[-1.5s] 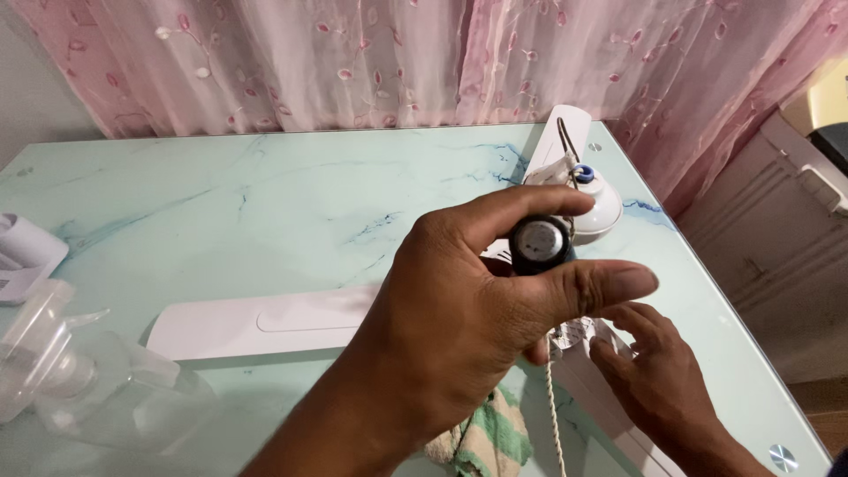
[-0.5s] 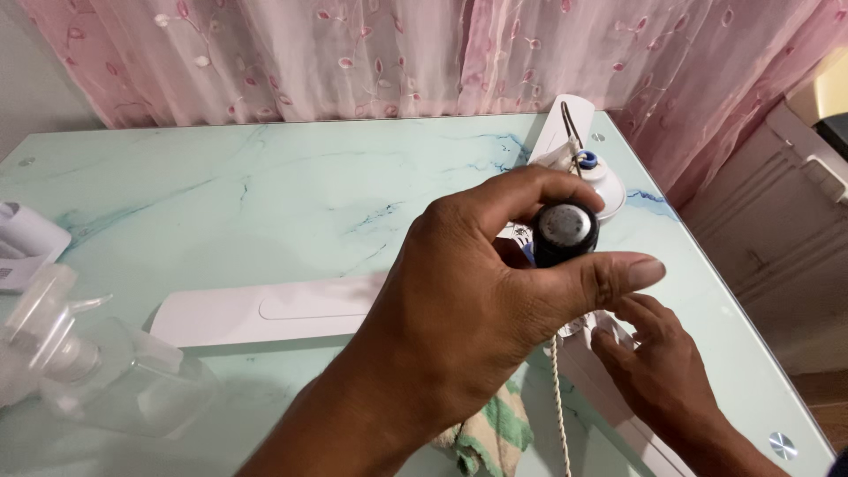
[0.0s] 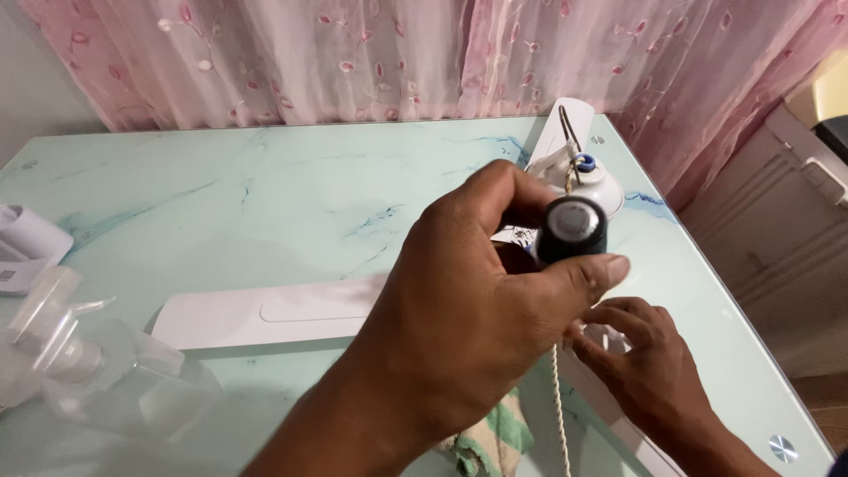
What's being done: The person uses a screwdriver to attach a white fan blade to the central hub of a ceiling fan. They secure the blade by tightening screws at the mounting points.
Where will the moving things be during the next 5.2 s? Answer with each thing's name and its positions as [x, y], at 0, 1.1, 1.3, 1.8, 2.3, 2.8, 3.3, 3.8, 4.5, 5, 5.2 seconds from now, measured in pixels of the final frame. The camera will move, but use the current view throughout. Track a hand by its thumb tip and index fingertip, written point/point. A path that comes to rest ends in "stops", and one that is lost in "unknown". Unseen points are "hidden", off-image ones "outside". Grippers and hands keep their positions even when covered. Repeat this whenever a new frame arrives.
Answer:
blue-handled screwdriver: [572, 231] [556, 226] [547, 215] [544, 217] [543, 222] [545, 222] [547, 228] [546, 230] [530, 218] stops
left hand: [623, 260]/[574, 238] [619, 241]/[598, 236] [610, 229]/[585, 250] [603, 230]/[582, 236] [604, 232]/[581, 234] [602, 235]/[582, 240] [600, 239]/[584, 242] [604, 241]/[582, 239] [582, 217]/[558, 244] stops
right hand: [568, 337]/[585, 327] [555, 340]/[575, 344] [550, 341]/[568, 338] [545, 345]/[580, 360] [552, 341]/[562, 334] [557, 347]/[570, 336] [560, 342]/[570, 342] [626, 311]/[627, 315] [627, 326]/[632, 331] [631, 320]/[636, 330] [627, 317]/[640, 340]

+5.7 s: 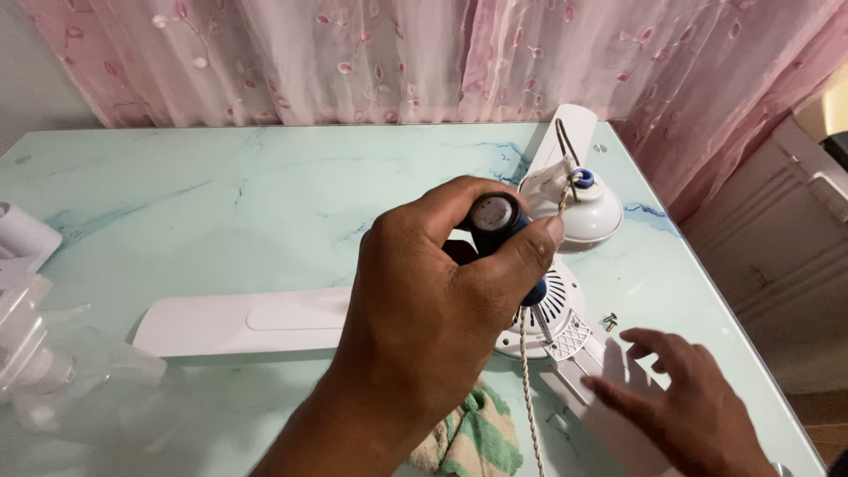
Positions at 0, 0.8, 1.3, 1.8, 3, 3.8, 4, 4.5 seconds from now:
blue-handled screwdriver: [509, 236] [494, 293] [497, 294] [507, 296] [485, 347] [471, 348] [464, 350] [417, 368]
white fan blade: [627, 427] [625, 438] [683, 413] [691, 372] [663, 334] [637, 293] stops
left hand: [552, 229]/[524, 268] [486, 228]/[486, 253] [472, 219]/[478, 248] [431, 232]/[440, 256] [369, 300]/[395, 320] [352, 309]/[380, 329] [345, 316]/[372, 334] [294, 334]/[323, 354]
right hand: [586, 384]/[629, 353] [593, 401]/[640, 352] [651, 360]/[716, 331] [659, 328]/[703, 299] [633, 282]/[657, 281] [629, 276]/[632, 264] [617, 261]/[610, 277] [613, 271]/[600, 295]

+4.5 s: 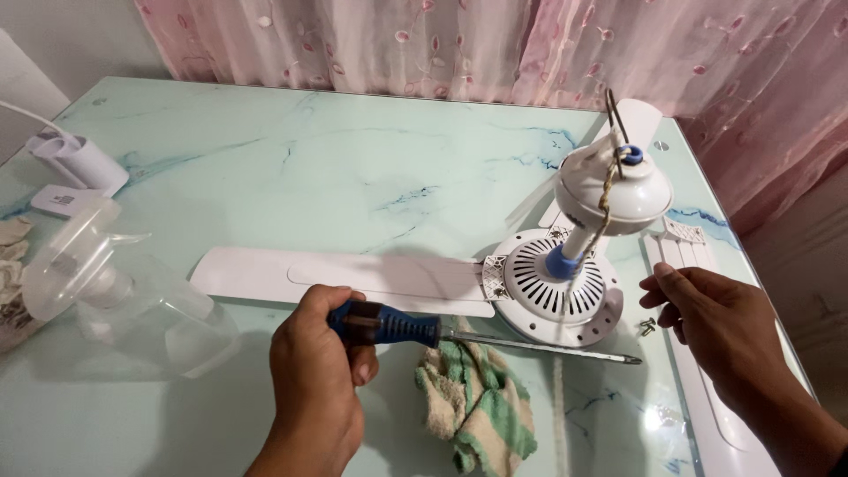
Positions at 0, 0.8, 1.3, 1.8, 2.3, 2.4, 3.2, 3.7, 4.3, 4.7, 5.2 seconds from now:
blue-handled screwdriver: [448, 333] [379, 342] [417, 336] [419, 341] [420, 340] [424, 340] [412, 331] [413, 330] [412, 332] [413, 328] [400, 319]
green and beige striped cloth: [474, 397] [474, 397] [474, 397] [474, 397] [484, 390] [484, 389] [510, 367] [509, 363] [514, 370] stops
left hand: [336, 282]/[359, 306] [269, 313]/[287, 330] [324, 294]/[342, 317] [324, 302]/[342, 324] [332, 304]/[340, 329] [340, 304]/[347, 325] [391, 326]/[369, 331] [393, 342]/[373, 321] [389, 343]/[371, 326] [389, 341]/[371, 316] [422, 295]/[417, 297]
right hand: [664, 268]/[644, 292] [637, 286]/[633, 296] [633, 289]/[631, 303] [627, 287]/[609, 305] [616, 271]/[602, 308] [611, 269]/[595, 304] [602, 272]/[608, 312] [605, 275]/[617, 301] [606, 281]/[618, 298] [609, 282]/[615, 299] [605, 281]/[611, 301]

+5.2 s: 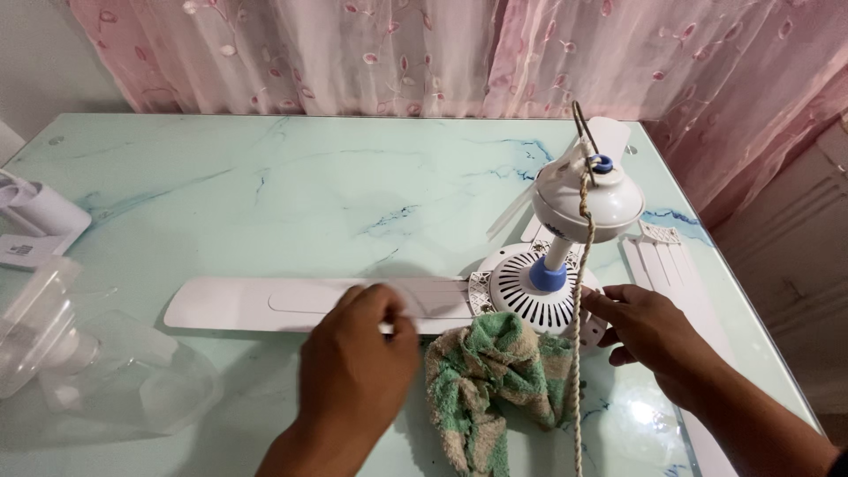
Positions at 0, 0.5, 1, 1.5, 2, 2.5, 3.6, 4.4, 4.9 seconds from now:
blue-handled screwdriver: [382, 345] [362, 334] stops
white ceiling fan with hook and cord: [549, 273] [547, 274] [549, 268] [548, 269] [555, 268] [558, 269] [550, 299] [554, 319] [540, 322]
left hand: [407, 321]/[402, 324] [501, 281]/[480, 252] [550, 264]/[529, 224] [570, 259]/[563, 269] [570, 259]/[564, 256] [581, 242]/[571, 254] [577, 290]/[576, 271] [578, 313]/[586, 294] [552, 302]/[553, 307]
right hand: [586, 289]/[593, 307] [581, 284]/[581, 321] [576, 291]/[575, 324] [573, 296]/[570, 325] [576, 293]/[575, 324] [571, 312]/[559, 344] [526, 342]/[522, 386] [529, 366]/[521, 416] [524, 371]/[526, 424]

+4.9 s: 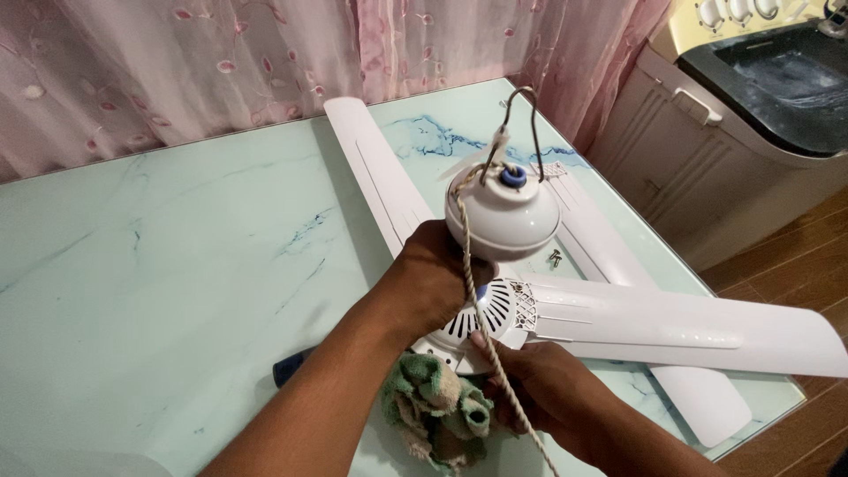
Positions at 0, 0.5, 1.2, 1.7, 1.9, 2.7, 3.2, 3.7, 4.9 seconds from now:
blue-handled screwdriver: [290, 367] [290, 367] [290, 367] [360, 347] [361, 347] [363, 351] [351, 349] [310, 347] [467, 264]
white ceiling fan with hook and cord: [482, 285] [475, 287] [468, 280] [471, 282] [471, 281] [468, 281] [466, 283] [464, 289] [503, 295]
left hand: [488, 264]/[490, 268] [475, 271]/[486, 260] [293, 294]/[301, 284] [360, 355]/[353, 326] [356, 356]/[358, 329] [358, 366]/[360, 347] [348, 367]/[347, 345] [314, 364]/[309, 362] [465, 287]/[455, 262]
right hand: [482, 335]/[499, 382] [486, 329]/[507, 378] [500, 331]/[542, 368] [502, 328]/[534, 355] [503, 326]/[533, 354] [467, 288]/[494, 274] [479, 259]/[475, 262] [469, 266]/[466, 264] [582, 262]/[562, 259]

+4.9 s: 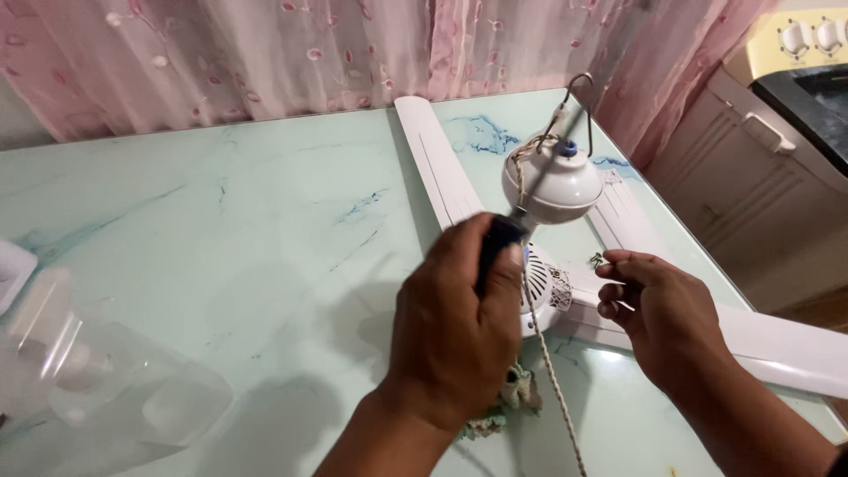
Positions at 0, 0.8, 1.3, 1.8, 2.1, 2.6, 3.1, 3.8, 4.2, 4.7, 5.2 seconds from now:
blue-handled screwdriver: [522, 209] [582, 290] [558, 226] [609, 225] [605, 217] [611, 201] [617, 170] [654, 170] [653, 170] [677, 158] [674, 161]
white ceiling fan with hook and cord: [535, 265] [535, 265] [535, 265] [535, 265] [555, 283] [568, 271] [587, 267] [570, 193] [582, 192] [586, 138] [586, 138]
left hand: [511, 249]/[503, 231] [580, 312]/[548, 319] [604, 234]/[568, 205] [609, 207]/[582, 190] [610, 196]/[579, 186] [610, 182]/[589, 173] [642, 151]/[613, 155] [699, 169]/[655, 179] [694, 171]/[649, 175] [698, 179]/[666, 167] [727, 178]/[649, 168]
right hand: [622, 265]/[602, 260] [622, 236]/[597, 232] [594, 225]/[575, 234] [566, 284]/[574, 254] [556, 353]/[548, 249] [562, 356]/[563, 265] [555, 358]/[588, 283] [557, 335]/[590, 284] [557, 334]/[592, 291] [555, 337]/[587, 287] [552, 340]/[585, 284]

